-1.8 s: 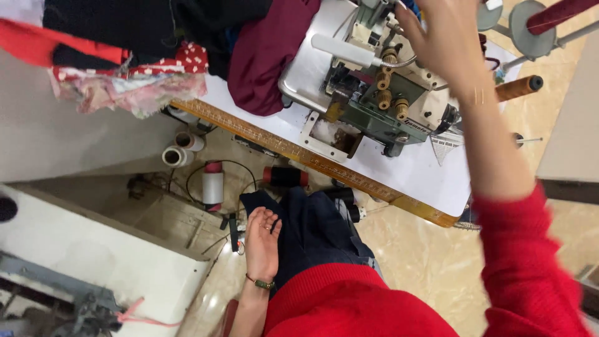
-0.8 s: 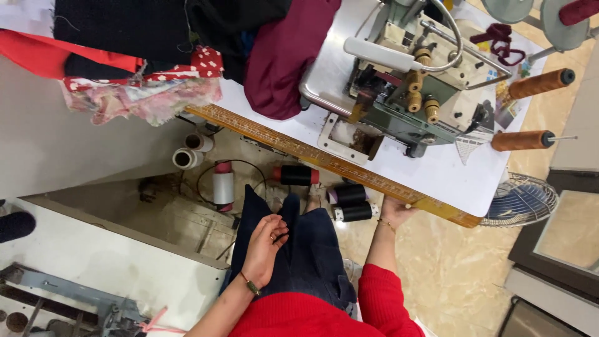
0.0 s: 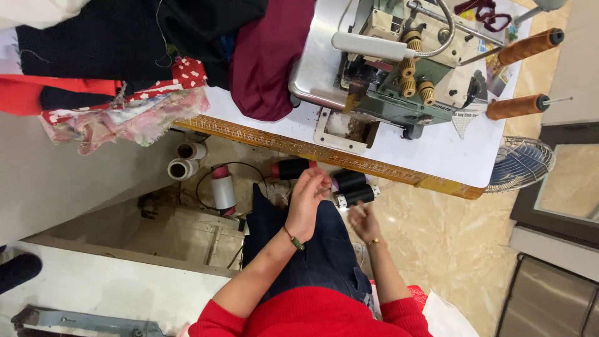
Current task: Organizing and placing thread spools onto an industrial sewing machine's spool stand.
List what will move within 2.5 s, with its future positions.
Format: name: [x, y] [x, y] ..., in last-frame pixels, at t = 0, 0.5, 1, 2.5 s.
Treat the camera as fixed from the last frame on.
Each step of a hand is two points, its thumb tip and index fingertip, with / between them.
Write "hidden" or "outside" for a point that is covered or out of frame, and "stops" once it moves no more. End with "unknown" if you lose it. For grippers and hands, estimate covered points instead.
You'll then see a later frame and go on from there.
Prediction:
right hand: [366, 201]/[358, 200] [343, 200]/[333, 201] [330, 191]/[323, 192] [369, 58]/[389, 36]

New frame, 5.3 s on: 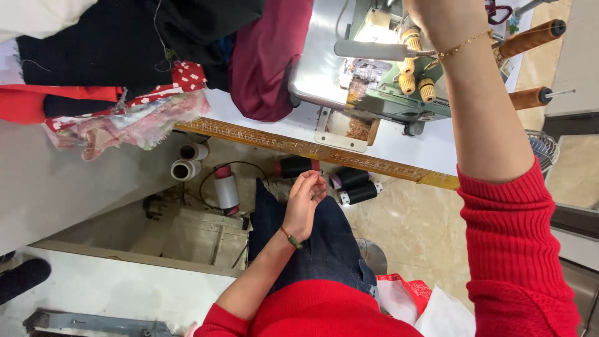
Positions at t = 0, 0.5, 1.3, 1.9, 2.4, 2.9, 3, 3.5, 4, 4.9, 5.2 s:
left hand: [315, 177]/[318, 176] [305, 180]/[309, 179] [290, 182]/[294, 182] [287, 181]/[289, 181] [297, 178]/[301, 177] [370, 173]/[372, 173] [395, 182]/[395, 178] [461, 200]/[469, 171] [455, 204]/[464, 163] [467, 200]/[447, 161] [516, 169]/[497, 170]

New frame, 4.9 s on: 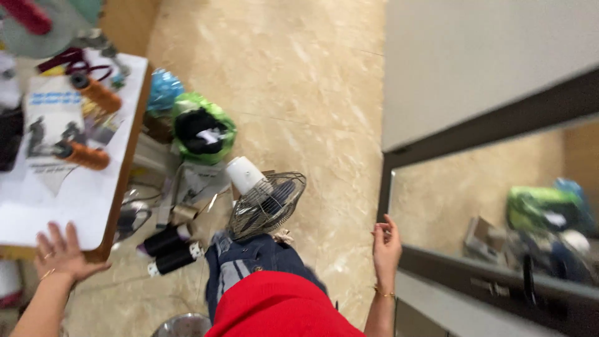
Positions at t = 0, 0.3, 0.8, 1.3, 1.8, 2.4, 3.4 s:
left hand: [113, 264]/[65, 222] [140, 222]/[94, 228] [285, 178]/[261, 183] [246, 75]/[224, 79] outside outside outside
right hand: [377, 229]/[382, 218] [394, 198]/[397, 190] [410, 103]/[408, 97] outside outside outside outside

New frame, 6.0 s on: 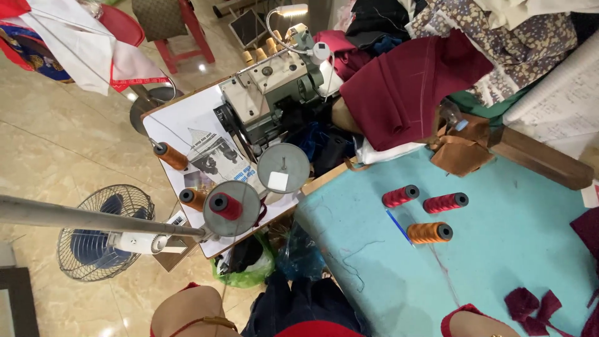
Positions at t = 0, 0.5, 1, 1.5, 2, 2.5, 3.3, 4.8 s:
small brown thread spool: hidden hidden hidden [372, 204] [381, 235] stops
dark red thread spool: [226, 206] [226, 206] [226, 206] hidden hidden hidden hidden [286, 164]
white square tailor's chalk: [278, 181] [278, 181] [278, 181] [278, 181] [280, 179] [338, 191] [347, 202] [347, 202]

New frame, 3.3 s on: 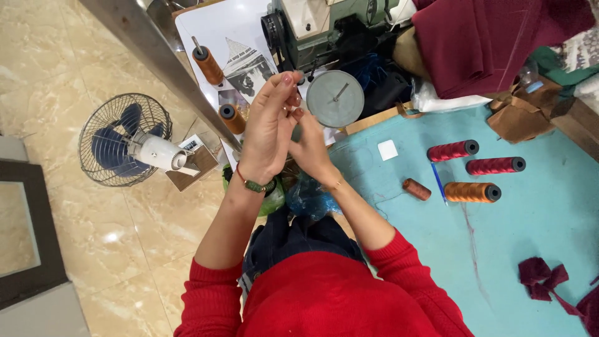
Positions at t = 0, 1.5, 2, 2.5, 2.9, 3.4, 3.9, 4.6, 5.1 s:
dark red thread spool: hidden [341, 96] [346, 97] [351, 98] [358, 100] stops
left hand: [289, 80]/[299, 78] [331, 92]/[333, 86] unknown
right hand: [275, 131]/[283, 108] [329, 110]/[344, 107] [326, 92]/[322, 84] [341, 93]/[340, 75] [399, 115]/[374, 101] [406, 110]/[402, 113] [421, 93]/[423, 107] [448, 96]/[436, 108] [442, 81]/[442, 53]

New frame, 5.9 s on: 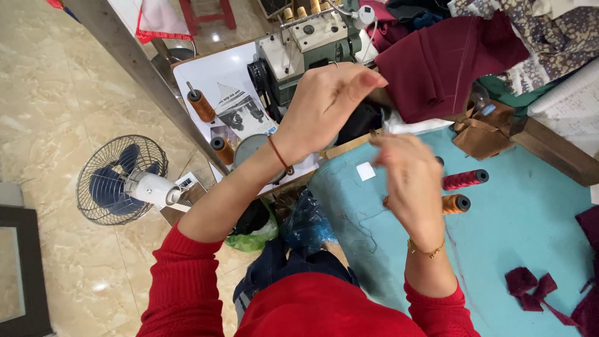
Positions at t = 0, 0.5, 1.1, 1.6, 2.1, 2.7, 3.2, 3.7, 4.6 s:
left hand: [372, 80]/[388, 85] [394, 81]/[393, 107] [408, 68]/[398, 84] [410, 67]/[402, 80] [410, 73]/[401, 81] [406, 45]/[394, 60] [421, 47]/[415, 60] [409, 33]/[382, 47] [421, 51]/[404, 53]
right hand: [382, 147]/[373, 156] [414, 103]/[404, 73] [410, 106]/[408, 112] [477, 80]/[473, 78] [399, 90]/[400, 90] [411, 63]/[417, 76] [425, 58]/[422, 51] [462, 80]/[456, 79] [437, 125]/[430, 129]

